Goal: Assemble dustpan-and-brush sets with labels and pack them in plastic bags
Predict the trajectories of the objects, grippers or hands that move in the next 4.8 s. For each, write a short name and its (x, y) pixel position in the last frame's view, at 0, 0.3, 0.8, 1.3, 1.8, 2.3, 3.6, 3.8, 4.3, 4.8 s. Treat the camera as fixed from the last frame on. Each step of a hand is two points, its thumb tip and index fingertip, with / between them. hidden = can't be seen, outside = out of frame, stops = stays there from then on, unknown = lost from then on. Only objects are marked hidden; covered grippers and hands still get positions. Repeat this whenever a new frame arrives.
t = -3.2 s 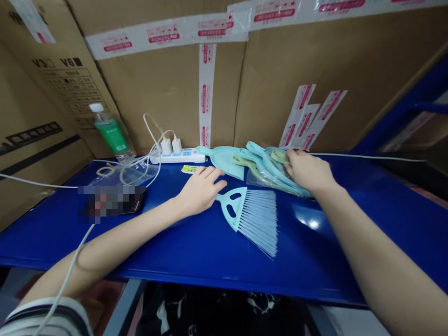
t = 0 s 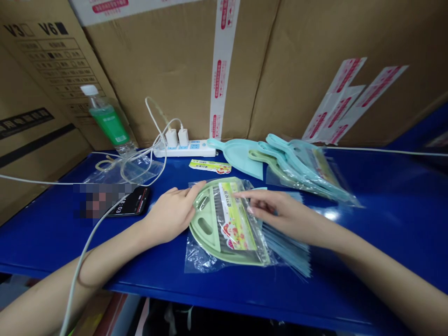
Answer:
green dustpan: (223, 226) (224, 226) (227, 244) (226, 244) (226, 242) (221, 231) (241, 197) (245, 191) (247, 187) (238, 205)
green hand brush: (218, 220) (219, 220) (224, 239) (224, 238) (225, 237) (220, 225) (239, 192) (243, 186) (245, 184) (233, 201)
yellow printed label: (234, 217) (239, 216) (256, 165) (206, 168) (202, 169) stops
clear plastic bag: (230, 231) (231, 232) (244, 254) (243, 256) (242, 253) (236, 236) (233, 190) (221, 179) (102, 149) (120, 176)
left hand: (190, 203)/(204, 185) (192, 203)/(205, 185) (196, 209)/(211, 191) (194, 212)/(208, 194) (192, 212)/(209, 194) (189, 203)/(203, 183) (201, 217)/(220, 213) (187, 201)/(206, 199) (110, 168)/(120, 184) (186, 198)/(188, 180)
right hand: (246, 203)/(231, 201) (245, 215)/(231, 191) (255, 162)/(238, 151) (215, 167)/(204, 165) (208, 175)/(204, 174) (240, 178)/(239, 183) unknown

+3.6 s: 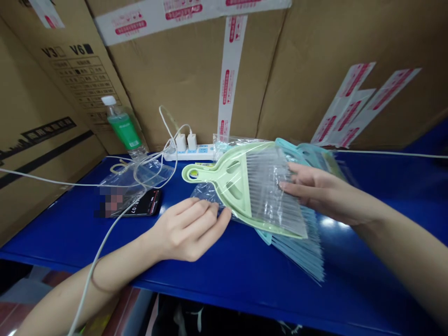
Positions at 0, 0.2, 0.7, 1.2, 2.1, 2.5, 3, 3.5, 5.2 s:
green dustpan: (252, 198) (255, 193) (258, 189) (250, 206) (271, 195) (248, 163) (254, 159) (263, 157) (260, 155)
green hand brush: (250, 193) (253, 188) (257, 186) (246, 202) (267, 202) (280, 200) (300, 209) (296, 227) (326, 246)
clear plastic bag: (245, 191) (234, 180) (125, 153) (136, 176) stops
left hand: (215, 216)/(233, 213) (202, 201)/(219, 199) (132, 171)/(139, 185) (198, 199)/(199, 182) (229, 211)/(237, 184) (209, 177)/(212, 159) (223, 152)/(228, 146) (232, 145)/(242, 142) (212, 211)/(227, 211)

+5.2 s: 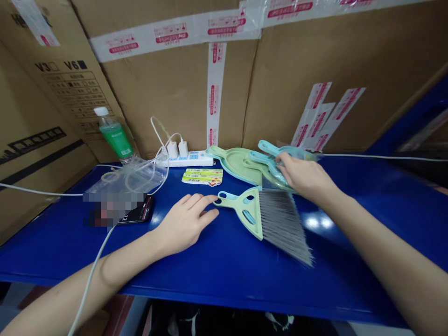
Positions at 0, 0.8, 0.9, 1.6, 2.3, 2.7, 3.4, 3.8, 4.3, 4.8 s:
light blue dustpan: (283, 170) (234, 208) (236, 207) (237, 213) (241, 213) (240, 214) (240, 215) (240, 215) (241, 221) (245, 234)
light blue hand brush: (281, 168) (231, 205) (232, 205) (232, 209) (234, 210) (234, 210) (233, 211) (233, 211) (236, 217) (240, 229)
yellow printed label: hidden (255, 206) (255, 205) (247, 205) (252, 207) (252, 208) (252, 209) (251, 209) (273, 193) (200, 174)
clear plastic bag: (298, 168) (254, 210) (253, 209) (246, 222) (250, 219) (251, 220) (253, 220) (253, 220) (256, 230) (263, 243)
left hand: (201, 214)/(215, 213) (217, 231)/(216, 196) (215, 230)/(220, 198) (205, 217)/(217, 198) (207, 212)/(219, 196) (208, 213)/(220, 196) (208, 214)/(219, 196) (209, 214)/(219, 196) (210, 219)/(221, 198) (206, 228)/(222, 215)
right hand: (277, 165)/(274, 164) (227, 241)/(222, 243) (226, 242)/(223, 243) (273, 201)/(260, 197) (254, 194)/(268, 205) (256, 192)/(271, 204) (256, 191)/(268, 202) (250, 192)/(259, 187) (268, 182)/(268, 176) (207, 167)/(199, 163)

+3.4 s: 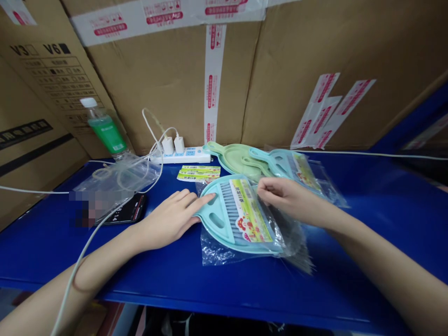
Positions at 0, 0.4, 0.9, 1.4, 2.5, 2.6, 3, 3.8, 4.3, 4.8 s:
light blue hand brush: hidden hidden hidden hidden (226, 198) (233, 198) hidden hidden (263, 231) hidden
green hand brush: (295, 243) (295, 243) (295, 243) hidden (256, 221) (262, 222) (282, 232) stops
light blue dustpan: (237, 217) (237, 217) (237, 224) (242, 237) (182, 202) (187, 211) (204, 214) (218, 205) (233, 185) (230, 193)
light blue hand brush: (230, 213) (230, 213) (233, 219) (239, 232) (180, 198) (185, 205) (200, 207) (214, 200) (231, 181) (225, 187)
yellow printed label: (250, 212) (250, 212) (277, 194) (202, 172) (194, 174) stops
clear plastic bag: (251, 224) (249, 224) (251, 236) (253, 250) (187, 212) (192, 221) (211, 224) (219, 210) (207, 183) (110, 165)
left hand: (202, 216)/(214, 196) (203, 216)/(214, 196) (204, 221)/(217, 199) (199, 230)/(217, 216) (156, 187)/(168, 181) (162, 192)/(175, 184) (174, 195)/(187, 181) (179, 200)/(202, 180) (176, 190)/(190, 183) (100, 181)/(110, 200)
right hand: (255, 192)/(268, 203) (248, 192)/(258, 187) (268, 181)/(268, 175) (203, 164)/(195, 160) (235, 213)/(225, 197) (240, 210)/(229, 197) (249, 184)/(246, 182) (234, 199)/(224, 181) (247, 178)/(236, 165) (241, 180)/(230, 167)

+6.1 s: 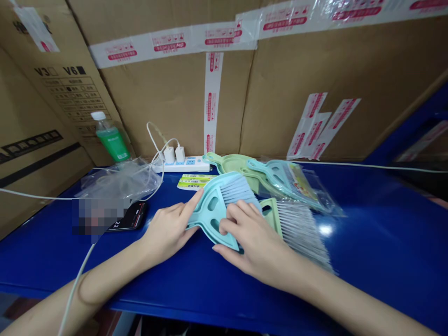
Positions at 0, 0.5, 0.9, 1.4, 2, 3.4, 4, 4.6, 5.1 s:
light blue dustpan: (225, 203) (215, 173) (225, 169) (226, 165) (239, 170) (236, 167) stops
light blue hand brush: (224, 211) (266, 201) (278, 213) (288, 233) stops
bagged blue dustpan-and-brush set: (290, 180) (290, 180) (290, 180) (277, 172) (298, 172) (279, 172) (279, 172) (281, 175) (232, 206)
yellow printed label: (300, 180) (300, 180) (300, 180) hidden hidden hidden hidden hidden (243, 197)
left hand: (195, 222)/(203, 190) (190, 187)/(190, 168) (206, 172)/(207, 158) (201, 158)/(208, 152) (217, 159)/(226, 153) (222, 186)/(232, 185) (191, 224)/(207, 224) (192, 233)/(206, 232) (200, 222)/(206, 203)
right hand: (215, 244)/(224, 239) (238, 222)/(250, 224) (269, 239)/(277, 242) (275, 182)/(274, 180) (289, 186)/(278, 173) (277, 183)/(280, 181) (277, 178)/(276, 185) (274, 180)/(277, 186) (234, 235)/(228, 248)

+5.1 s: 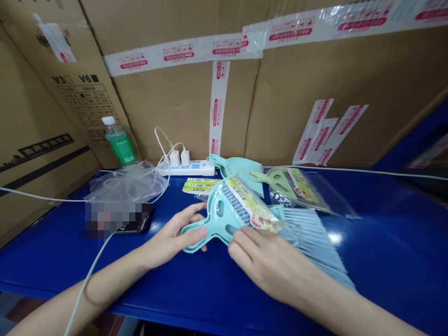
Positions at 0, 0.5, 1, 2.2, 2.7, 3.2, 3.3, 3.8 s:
bagged blue dustpan-and-brush set: (239, 211) (244, 222) (244, 220) (250, 227) (252, 240) (251, 249) (248, 250) (230, 230)
yellow printed label: (252, 203) (251, 208) (253, 209) (257, 212) (278, 206) (205, 188) (202, 187) (198, 188)
left hand: (210, 227)/(215, 207) (211, 229)/(214, 209) (208, 222)/(210, 205) (207, 221)/(213, 205) (209, 228)/(215, 215) (209, 238)/(215, 229) (206, 237)/(215, 229) (181, 214)/(195, 211)
right hand: (244, 240)/(238, 254) (252, 215)/(258, 217) (284, 199)/(280, 202) (255, 205)/(251, 193) (272, 193)/(259, 192) (214, 178)/(208, 181) (208, 179)/(203, 181) (244, 178)/(236, 174)

